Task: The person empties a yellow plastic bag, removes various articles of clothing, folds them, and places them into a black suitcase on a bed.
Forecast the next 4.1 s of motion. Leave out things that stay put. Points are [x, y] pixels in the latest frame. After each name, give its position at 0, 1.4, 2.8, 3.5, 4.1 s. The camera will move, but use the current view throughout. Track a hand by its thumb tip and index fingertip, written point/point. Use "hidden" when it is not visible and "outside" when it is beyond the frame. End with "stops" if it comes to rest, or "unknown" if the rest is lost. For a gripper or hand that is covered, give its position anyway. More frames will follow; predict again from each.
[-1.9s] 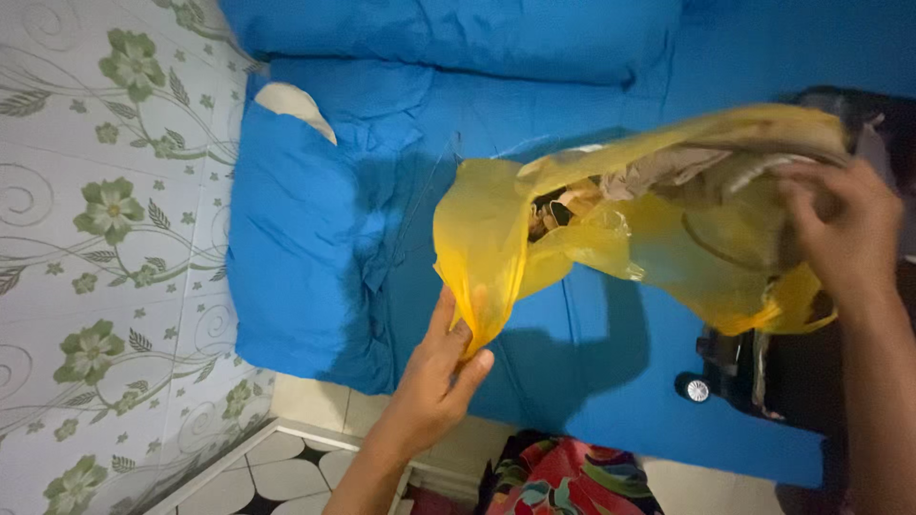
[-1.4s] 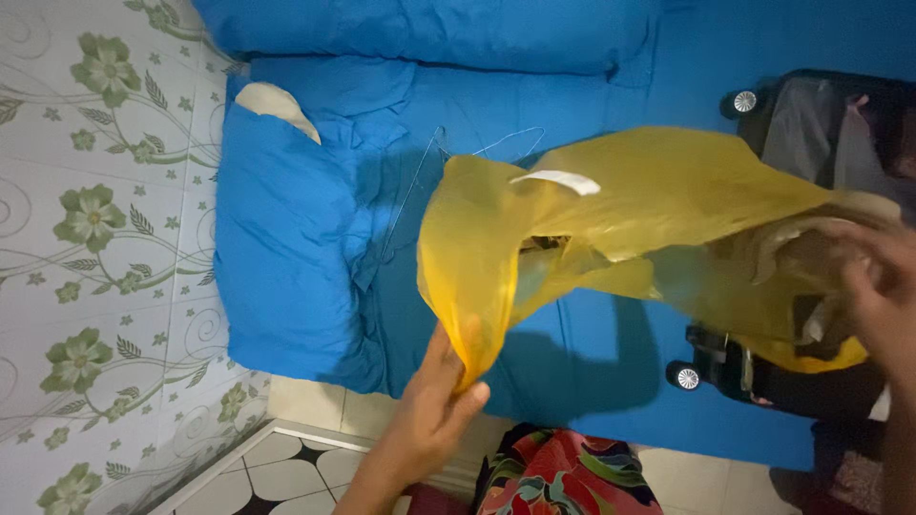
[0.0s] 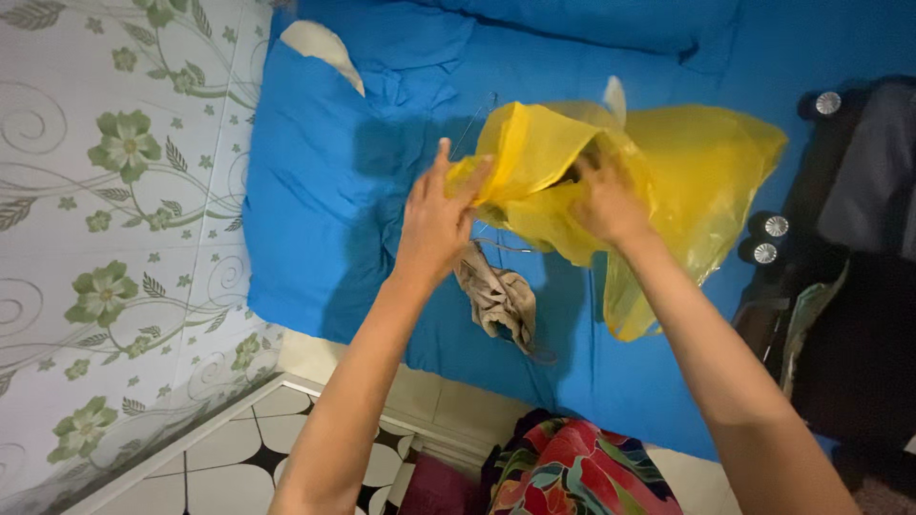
yellow plastic bag: [630, 193] [625, 202] [602, 197] [692, 182] [665, 211]
black garment: hidden hidden hidden [684, 263] [468, 296]
left hand: [466, 209]/[487, 160] [465, 261]/[475, 265] [420, 210]/[437, 208] [561, 164]/[587, 180] [581, 195]/[615, 182]
right hand: [569, 209]/[577, 164] [660, 213]/[664, 193] [602, 188]/[611, 161] [709, 324]/[713, 312] [495, 320]/[498, 272]

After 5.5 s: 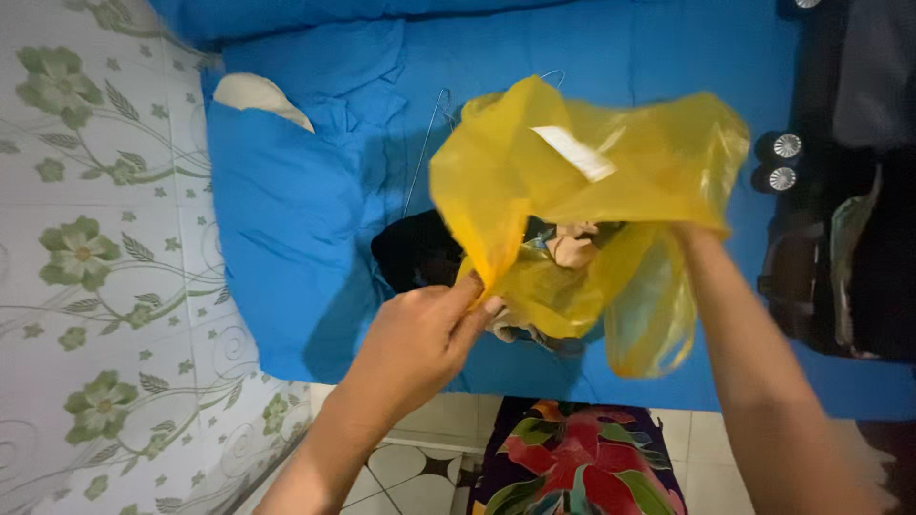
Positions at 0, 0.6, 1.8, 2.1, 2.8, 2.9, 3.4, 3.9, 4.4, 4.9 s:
yellow plastic bag: [587, 193] [586, 175] [672, 152] [635, 147] [663, 130] [663, 130] [742, 138] [655, 153] [611, 157] [635, 167]
bunch of black and beige socks: [572, 246] hidden [462, 239] [451, 241] stops
beige socks: hidden hidden hidden hidden hidden hidden [625, 272] [597, 301] [521, 346] [521, 346]
left hand: [498, 304]/[486, 291] [502, 293]/[499, 279] [622, 271]/[656, 203] [604, 298]/[594, 284] [639, 193]/[594, 213] [650, 147]/[633, 161] [638, 277]/[608, 260] [542, 310]/[553, 288] [541, 305]/[567, 255] [551, 284]/[573, 229]
right hand: [676, 175]/[692, 148] [620, 203]/[635, 188] [544, 296]/[533, 257] [635, 179]/[648, 142] [739, 152]/[764, 120] [740, 152]/[765, 120] [797, 212]/[813, 176] [627, 307]/[618, 279] [598, 247]/[599, 230] [617, 197]/[620, 163]

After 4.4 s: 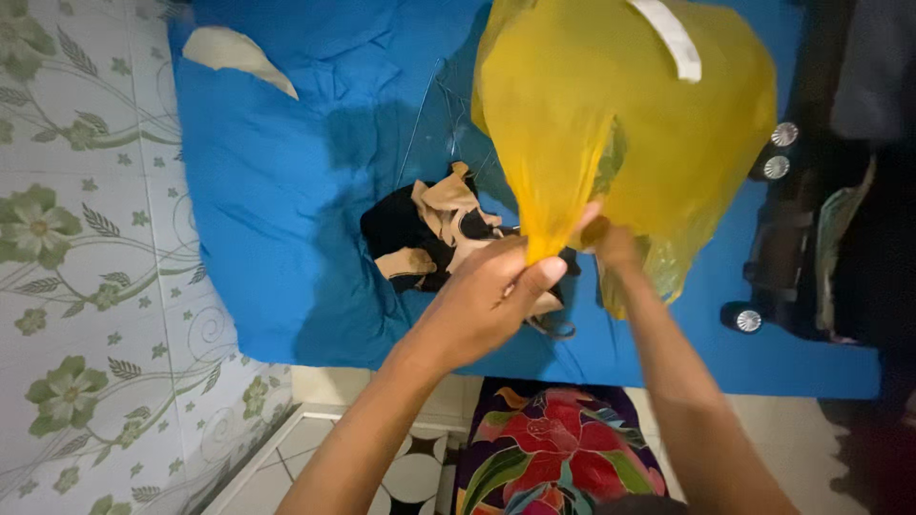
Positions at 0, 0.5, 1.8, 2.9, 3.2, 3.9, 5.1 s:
yellow plastic bag: [623, 129] [670, 140] [768, 305] [746, 403] [758, 279] outside hidden
single beige sock: hidden hidden [521, 322] [521, 322] [521, 322] [521, 322] [549, 253]
left hand: [552, 266]/[575, 222] [563, 245]/[584, 196] [691, 467]/[691, 433] [681, 478]/[688, 435] [621, 435]/[609, 372] [479, 418]/[464, 381] [447, 391]/[429, 363]
right hand: [586, 233]/[588, 218] [610, 182]/[614, 151] [604, 346]/[602, 314] [632, 402]/[645, 366] [707, 309]/[723, 286] outside [563, 247]/[553, 242]

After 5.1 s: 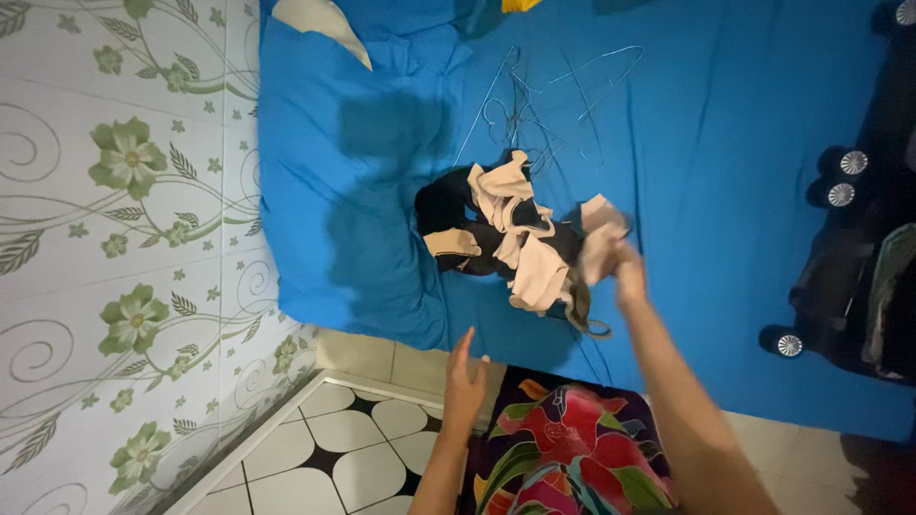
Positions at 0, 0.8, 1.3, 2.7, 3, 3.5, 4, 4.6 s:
beige socks: [540, 275] [560, 227] [648, 202] stops
single beige sock: [601, 240] [670, 189] stops
left hand: [486, 356]/[471, 327] [482, 293]/[453, 264] [474, 253]/[440, 227] unknown
right hand: [617, 237]/[606, 232] [572, 244]/[587, 238] [629, 259]/[655, 246] unknown

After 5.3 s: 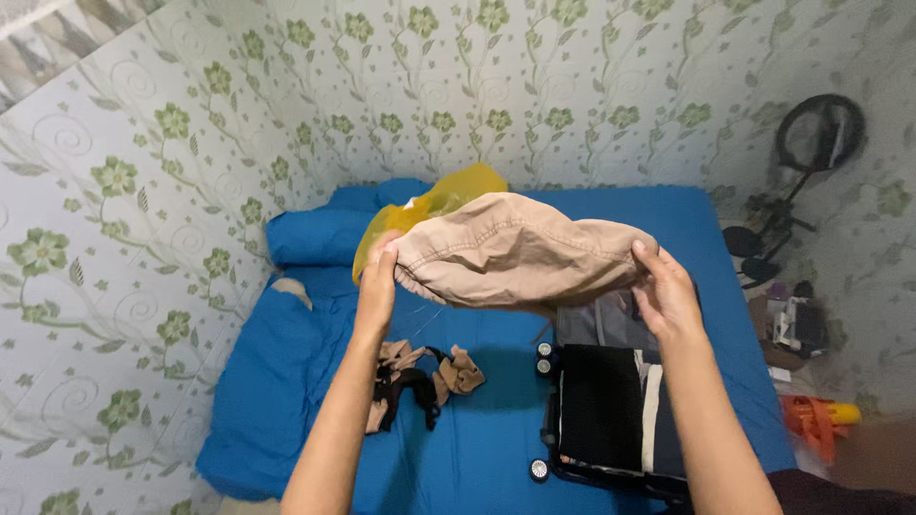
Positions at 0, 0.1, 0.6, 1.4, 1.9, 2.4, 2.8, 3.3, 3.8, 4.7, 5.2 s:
beige drawstring hood: [515, 257] [516, 247] [489, 267] [508, 351] [585, 372] [578, 371] [565, 375] [592, 379] [619, 427] [568, 407] [554, 421]
left hand: [389, 247]/[393, 237] [400, 246]/[412, 245] [399, 266]/[394, 280] [469, 388]/[427, 302] [552, 340]/[563, 319] [543, 336]/[555, 316] [504, 363]/[516, 327] [553, 359]/[574, 333] [585, 379]/[604, 357] [552, 367]/[590, 344] [557, 382]/[587, 360]
right hand: [642, 246]/[632, 238] [641, 243]/[635, 225] [571, 270]/[613, 247] [509, 329]/[492, 308] [676, 379]/[656, 352] [641, 370]/[619, 361] [629, 336]/[597, 326] [643, 362]/[638, 339] [676, 449]/[655, 401] [608, 475]/[619, 423] [580, 415]/[597, 398]

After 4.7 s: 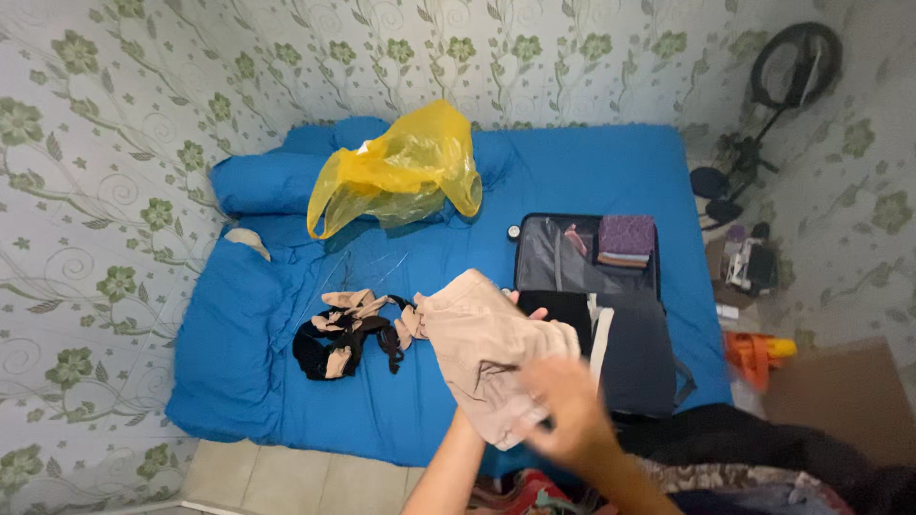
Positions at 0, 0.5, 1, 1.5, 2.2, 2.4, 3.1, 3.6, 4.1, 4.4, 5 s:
beige drawstring hood: [490, 355] [477, 367] [471, 364] [491, 370] [513, 381] [521, 386] [520, 410] [527, 414] [528, 388] [539, 379] [555, 396]
left hand: [474, 317]/[513, 292] [480, 331]/[511, 308] [469, 323]/[501, 304] [490, 333]/[523, 314] [518, 348]/[549, 321] [520, 348]/[554, 325] [534, 375]/[593, 356] [543, 437]/[562, 418] [529, 336]/[577, 318] [545, 345]/[580, 325] [544, 359]/[577, 345]
right hand: [514, 420]/[526, 371] [499, 362]/[518, 345] [532, 416]/[531, 396] [584, 378]/[586, 368] [629, 359]/[620, 352] [580, 370]/[574, 360] [526, 403]/[529, 426] [525, 396]/[531, 392] [527, 455]/[548, 404] [552, 418]/[570, 393] [611, 404]/[591, 404]

